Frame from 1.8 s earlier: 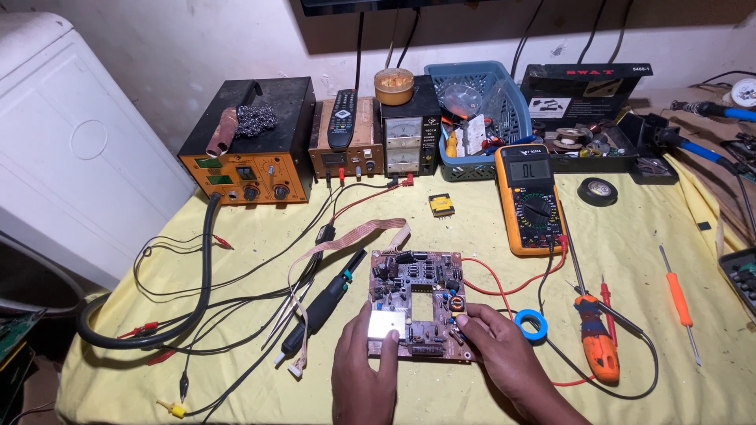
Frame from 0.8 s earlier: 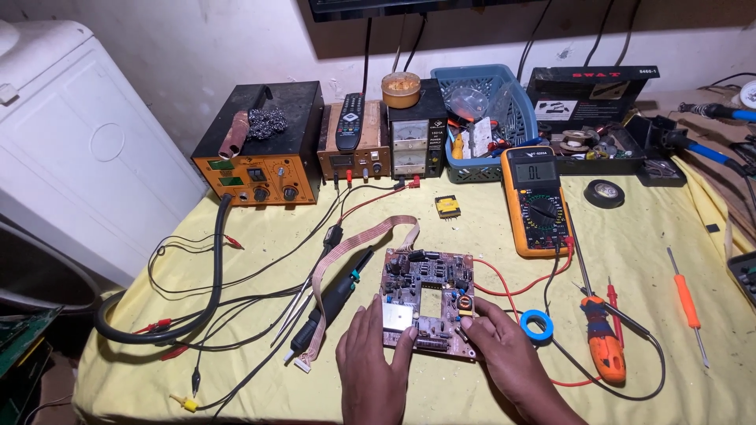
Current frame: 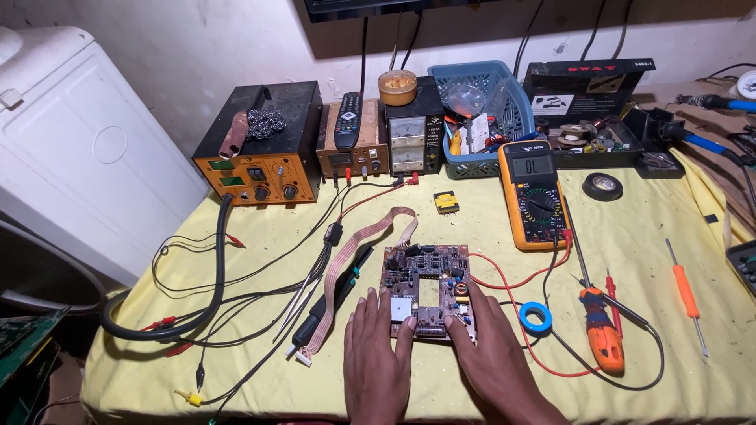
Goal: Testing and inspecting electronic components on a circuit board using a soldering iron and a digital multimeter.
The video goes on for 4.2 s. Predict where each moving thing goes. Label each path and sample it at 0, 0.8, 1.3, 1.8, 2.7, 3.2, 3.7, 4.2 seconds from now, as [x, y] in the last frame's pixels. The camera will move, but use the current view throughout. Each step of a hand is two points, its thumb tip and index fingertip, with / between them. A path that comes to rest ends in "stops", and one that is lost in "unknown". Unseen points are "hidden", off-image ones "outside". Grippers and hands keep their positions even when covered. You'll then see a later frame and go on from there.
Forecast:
left hand: [410, 321]/[383, 296] [409, 322]/[383, 294] [417, 328]/[394, 294] [439, 346]/[421, 311] [429, 336]/[401, 305] [408, 329]/[389, 314] [408, 329]/[393, 319] [407, 329]/[394, 320]
right hand: [452, 321]/[470, 282] [456, 323]/[466, 286] [454, 324]/[464, 290] [443, 338]/[447, 301] [445, 335]/[447, 307] stops

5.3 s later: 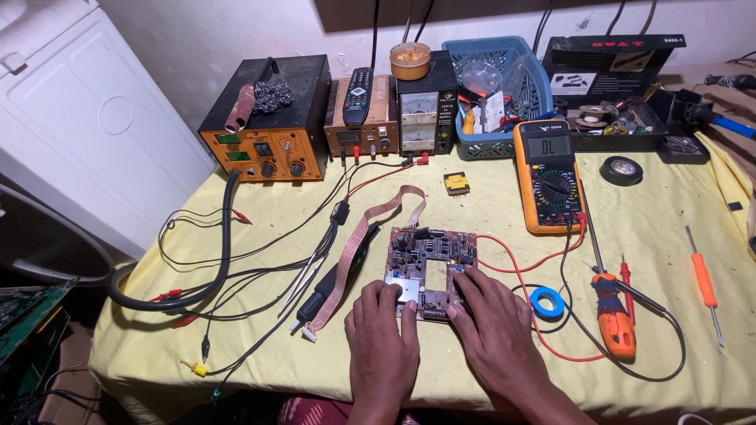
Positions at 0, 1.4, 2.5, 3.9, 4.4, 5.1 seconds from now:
left hand: [410, 307]/[398, 293] [411, 308]/[390, 286] [411, 307]/[389, 282] [411, 307]/[396, 294] [411, 304]/[391, 288] [417, 291]/[382, 269]

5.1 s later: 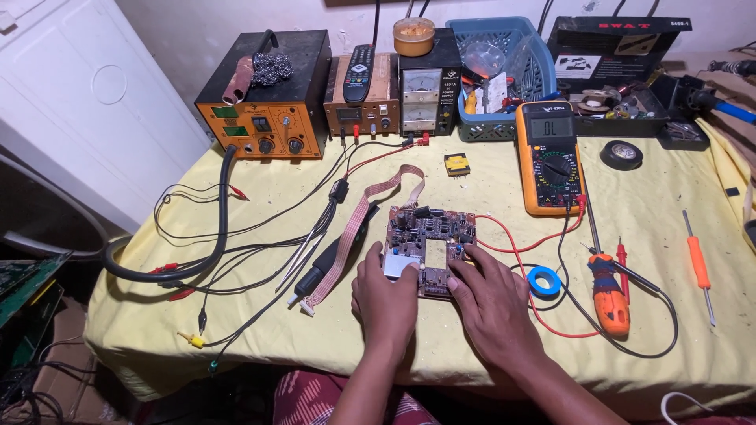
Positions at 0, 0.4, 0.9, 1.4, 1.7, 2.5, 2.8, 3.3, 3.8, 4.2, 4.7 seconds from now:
brown circuit board with ribbon cable: [432, 254] [431, 250] [428, 227] [439, 232] [441, 229] [440, 233] [440, 232] [439, 232] [439, 232] [438, 232] [436, 240]
left hand: [413, 268]/[379, 247] [406, 262]/[392, 237] [393, 251]/[383, 223] [410, 248]/[389, 224] [407, 250]/[386, 228] [408, 276]/[391, 238] [407, 278]/[391, 239] [405, 278]/[391, 241] [403, 264]/[389, 243] [407, 260]/[390, 242] [415, 258]/[388, 242]
right hand: [453, 284]/[452, 264] [454, 281]/[454, 260] [468, 276]/[475, 250] [478, 277]/[486, 243] [480, 277]/[488, 243] [483, 278]/[487, 244] [482, 278]/[487, 246] [481, 278]/[488, 246] [480, 277]/[487, 247] [480, 277]/[485, 246] [475, 274]/[479, 244]

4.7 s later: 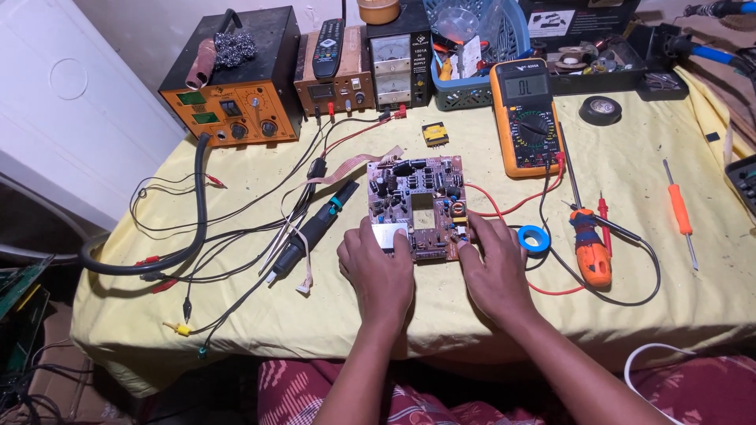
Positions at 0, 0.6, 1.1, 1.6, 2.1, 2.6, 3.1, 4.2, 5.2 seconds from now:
small yellow transformer: [435, 133] [435, 133] [435, 133] [435, 133] [395, 170] [408, 158] [418, 177] [433, 209] [442, 209]
left hand: [400, 232]/[373, 219] [399, 233]/[369, 223] [394, 244]/[371, 214] [389, 209]/[380, 183] [395, 199]/[382, 169] [415, 189]/[397, 167] [411, 214]/[417, 199] [419, 222]/[420, 204] [419, 232]/[423, 214]
right hand: [461, 243]/[463, 213] [457, 243]/[462, 219] [449, 274]/[456, 248] [418, 335]/[429, 299] [413, 342]/[423, 307] [419, 334]/[430, 294] [444, 291]/[455, 260] [436, 252]/[448, 202] [452, 247]/[457, 213]

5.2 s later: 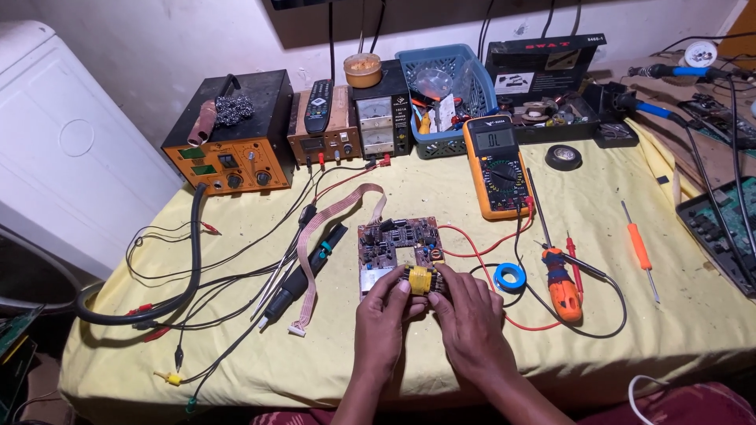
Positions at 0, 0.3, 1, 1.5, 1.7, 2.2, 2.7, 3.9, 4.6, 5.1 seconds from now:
left hand: [405, 286]/[409, 268] [404, 287]/[406, 270] [402, 287]/[407, 281] [399, 287]/[404, 281] [402, 289]/[406, 281] [402, 287]/[405, 283] [405, 287]/[408, 289] [414, 296]/[408, 280] stops
right hand: [436, 299]/[438, 267] [436, 300]/[440, 280] [439, 299]/[440, 297] [445, 297]/[440, 298] [444, 297]/[442, 299] [445, 297]/[441, 296] [445, 296]/[443, 292] [445, 296]/[443, 294] [448, 294]/[446, 295] [441, 294]/[443, 303]

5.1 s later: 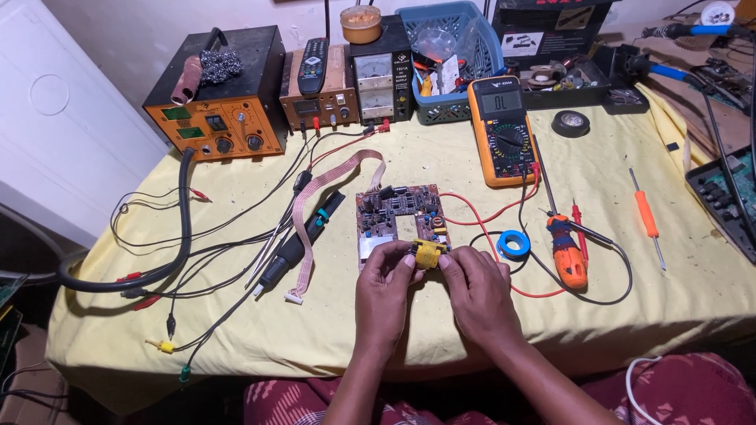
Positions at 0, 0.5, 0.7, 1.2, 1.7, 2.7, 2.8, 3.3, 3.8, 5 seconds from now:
left hand: [410, 260]/[413, 246] [412, 261]/[408, 257] [410, 264]/[399, 239] [408, 270]/[402, 239] [418, 263]/[414, 240] [417, 264]/[406, 235] [418, 264]/[410, 238] [417, 265]/[404, 235] [411, 249]/[412, 242] [409, 250]/[410, 245]
right hand: [443, 261]/[444, 271] [444, 264]/[437, 257] [445, 261]/[434, 252] [438, 276]/[430, 253] [436, 270]/[436, 263] [437, 268]/[435, 262] [436, 268]/[434, 262] [437, 268]/[435, 263] [440, 263]/[437, 261] [447, 260]/[440, 265]

